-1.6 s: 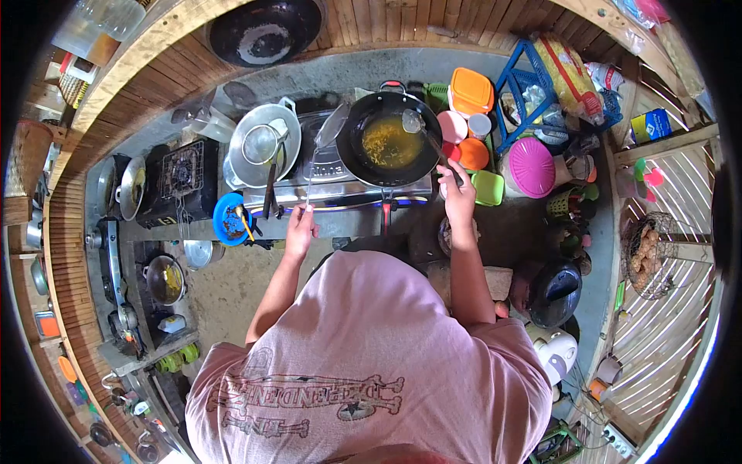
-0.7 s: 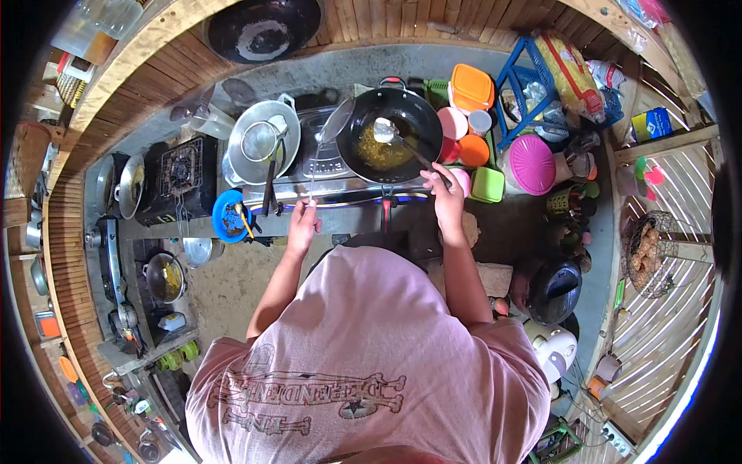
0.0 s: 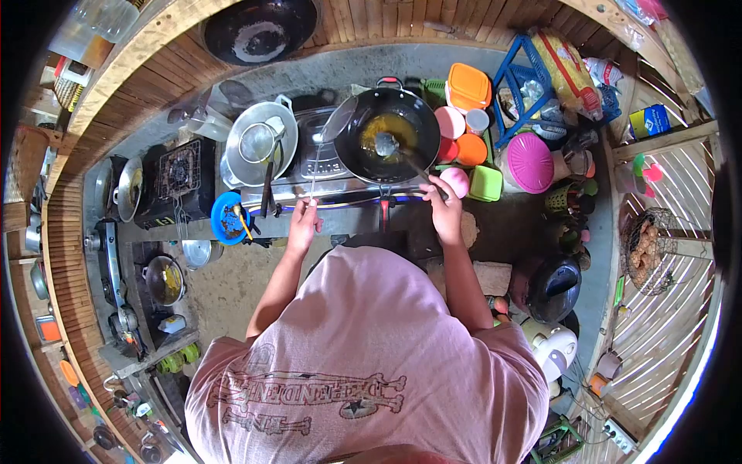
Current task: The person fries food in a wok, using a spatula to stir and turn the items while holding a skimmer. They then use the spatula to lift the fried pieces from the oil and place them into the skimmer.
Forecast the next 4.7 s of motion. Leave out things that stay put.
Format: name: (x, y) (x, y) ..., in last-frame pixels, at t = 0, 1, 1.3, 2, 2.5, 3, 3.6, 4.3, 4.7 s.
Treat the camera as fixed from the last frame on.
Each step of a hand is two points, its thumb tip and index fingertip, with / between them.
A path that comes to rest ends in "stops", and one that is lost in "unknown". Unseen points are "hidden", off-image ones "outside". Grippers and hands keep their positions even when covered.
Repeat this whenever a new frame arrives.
metal spatula with dark handle: (409, 161) (401, 144) (413, 146) (396, 149) (409, 144) (395, 175) (387, 174) (364, 181) (387, 155)
right hand: (430, 184)/(429, 174) (450, 159)/(443, 155) (449, 158)/(444, 156) (445, 163)/(442, 161) (435, 173)/(434, 162) (431, 209)/(425, 198) (430, 201)/(427, 192) (425, 199)/(423, 189) (453, 165)/(455, 159)

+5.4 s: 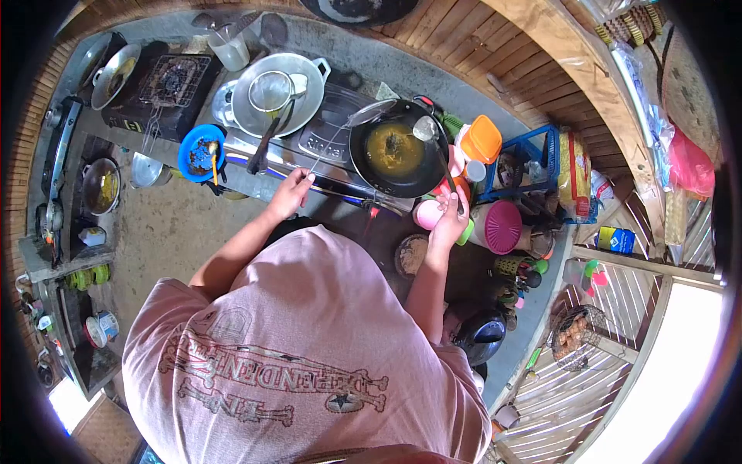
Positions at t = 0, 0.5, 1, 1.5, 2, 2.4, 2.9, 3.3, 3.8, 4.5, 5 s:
metal spatula with dark handle: (442, 160) (439, 173) (441, 171) (448, 174) (439, 191) (433, 173) (433, 173) (433, 173) (433, 173) (463, 167) (461, 167)
wire mesh skimmer: (345, 125) (341, 125) (342, 125) (352, 129) (361, 132) (364, 127) (363, 116) (361, 113) (351, 117) (349, 125) (362, 125)
left hand: (312, 171)/(311, 176) (309, 170)/(309, 175) (308, 173)/(308, 175) (316, 175)/(317, 179) (324, 174)/(327, 179) (325, 168)/(327, 173) (322, 156)/(325, 164) (321, 154)/(324, 161) (315, 160)/(319, 165) (319, 178)/(319, 181) (332, 163)/(327, 166)
right hand: (455, 191)/(456, 183) (448, 199)/(449, 193) (444, 192)/(446, 186) (447, 203)/(449, 196) (438, 213)/(436, 205) (403, 228)/(408, 223) (361, 222)/(361, 231) (362, 226)/(363, 236) (400, 210)/(403, 211) (433, 161)/(433, 158) (439, 190)/(444, 184)

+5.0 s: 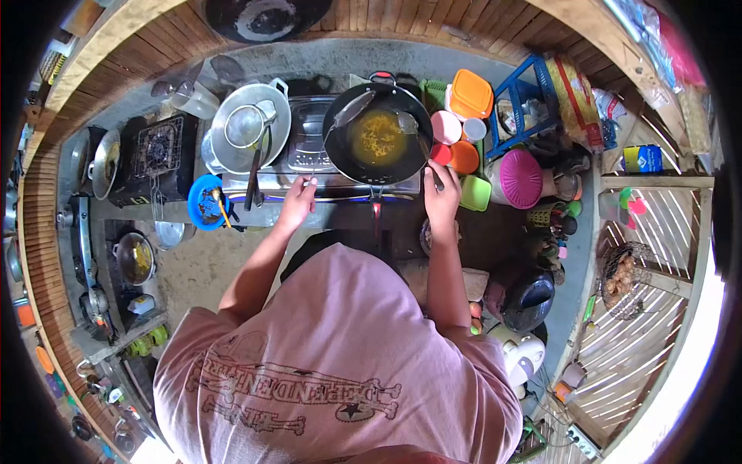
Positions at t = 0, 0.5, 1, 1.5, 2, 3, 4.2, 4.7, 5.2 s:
metal spatula with dark handle: (421, 145) (350, 163) (350, 174) (379, 163) (375, 155) (379, 157) (367, 151) (364, 157) (374, 156)
left hand: (316, 176)/(315, 180) (318, 158)/(317, 160) (319, 156)/(317, 162) (317, 157)/(316, 161) (311, 158)/(310, 164) (309, 161)/(309, 166) stops
right hand: (430, 167)/(432, 159) (382, 210)/(375, 199) (387, 219)/(381, 210) (419, 199)/(424, 195) (426, 177)/(426, 176) (421, 182)/(429, 179) (424, 181)/(425, 179) (423, 182)/(423, 182) (422, 180)/(427, 176)

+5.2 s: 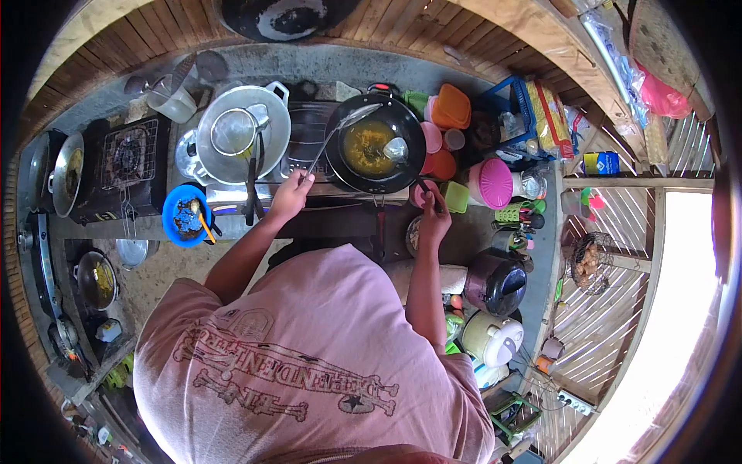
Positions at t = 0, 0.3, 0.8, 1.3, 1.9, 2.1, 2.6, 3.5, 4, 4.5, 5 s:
metal spatula with dark handle: (414, 173) (392, 169) (414, 181) (402, 198) (405, 201) (399, 200) (402, 199) (415, 201) (422, 189) (430, 186) (439, 167)
wire mesh skimmer: (339, 128) (340, 127) (338, 129) (338, 131) (337, 131) (338, 134) (341, 133) (339, 140) (347, 140) (346, 143) (354, 149)
left hand: (311, 172)/(309, 176) (313, 173)/(312, 177) (312, 176)/(310, 181) (313, 177)/(311, 181) (312, 179)/(311, 182) (312, 183)/(310, 187) (315, 181)/(313, 185) (323, 195)/(319, 197) (332, 190)/(326, 192) (332, 192)/(325, 193) (343, 195)/(336, 198)
right hand: (430, 190)/(430, 186) (428, 193)/(422, 191) (424, 205)/(426, 198) (413, 223)/(411, 215) (414, 230)/(419, 218) (407, 225)/(408, 215) (411, 228)/(413, 218) (424, 227)/(423, 217) (435, 219)/(435, 208) (437, 208)/(438, 198) (445, 184)/(446, 177)

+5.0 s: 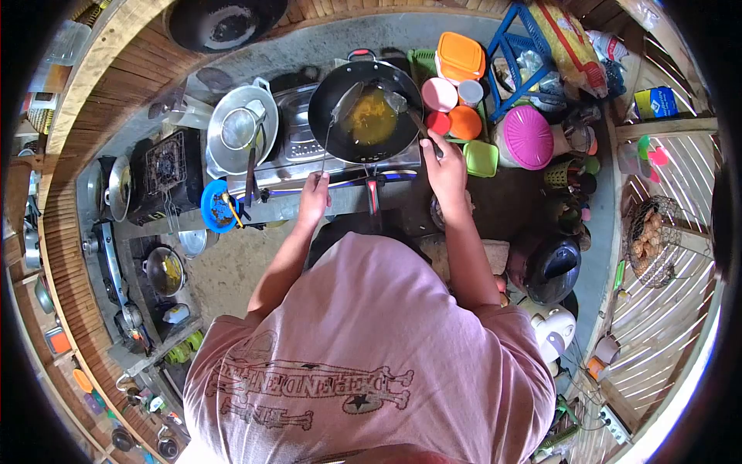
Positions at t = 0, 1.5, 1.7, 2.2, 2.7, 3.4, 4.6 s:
metal spatula with dark handle: (415, 121) (407, 116) (415, 109) (392, 131) (417, 118) (412, 117) (414, 128)
wire mesh skimmer: (333, 122) (312, 110) (313, 110) (312, 110) stops
left hand: (326, 170)/(326, 174) (304, 168)/(307, 170) stops
right hand: (424, 140)/(429, 132) (434, 135)/(432, 132) (438, 131)/(439, 126) (424, 139)/(421, 137) (437, 140)/(440, 134) (438, 140)/(437, 136) (434, 146)/(437, 139)

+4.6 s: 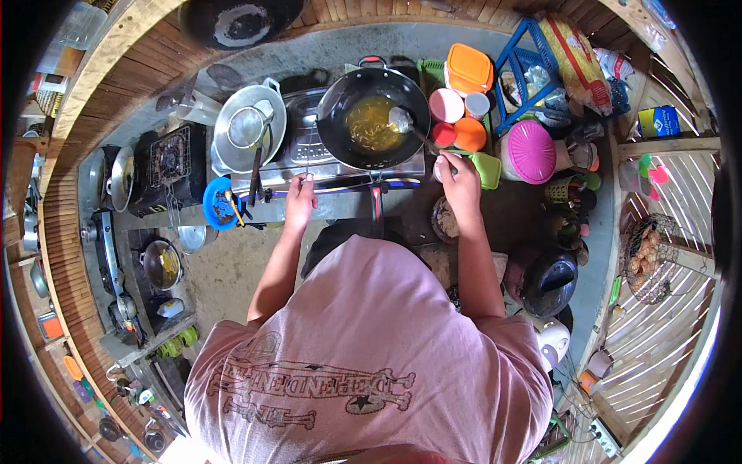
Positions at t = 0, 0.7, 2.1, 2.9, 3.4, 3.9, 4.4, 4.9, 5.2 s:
metal spatula with dark handle: (421, 138) (387, 140) (416, 166) (417, 147) (418, 171) (407, 165) (390, 148) (310, 108) (310, 108)
right hand: (440, 156)/(443, 150) (405, 159)/(409, 150) (439, 191)/(437, 182) (439, 174)/(440, 164) (435, 191)/(436, 182) (421, 183)/(422, 173) (434, 170)/(428, 166) (377, 115)/(385, 86) (356, 118)/(362, 91)

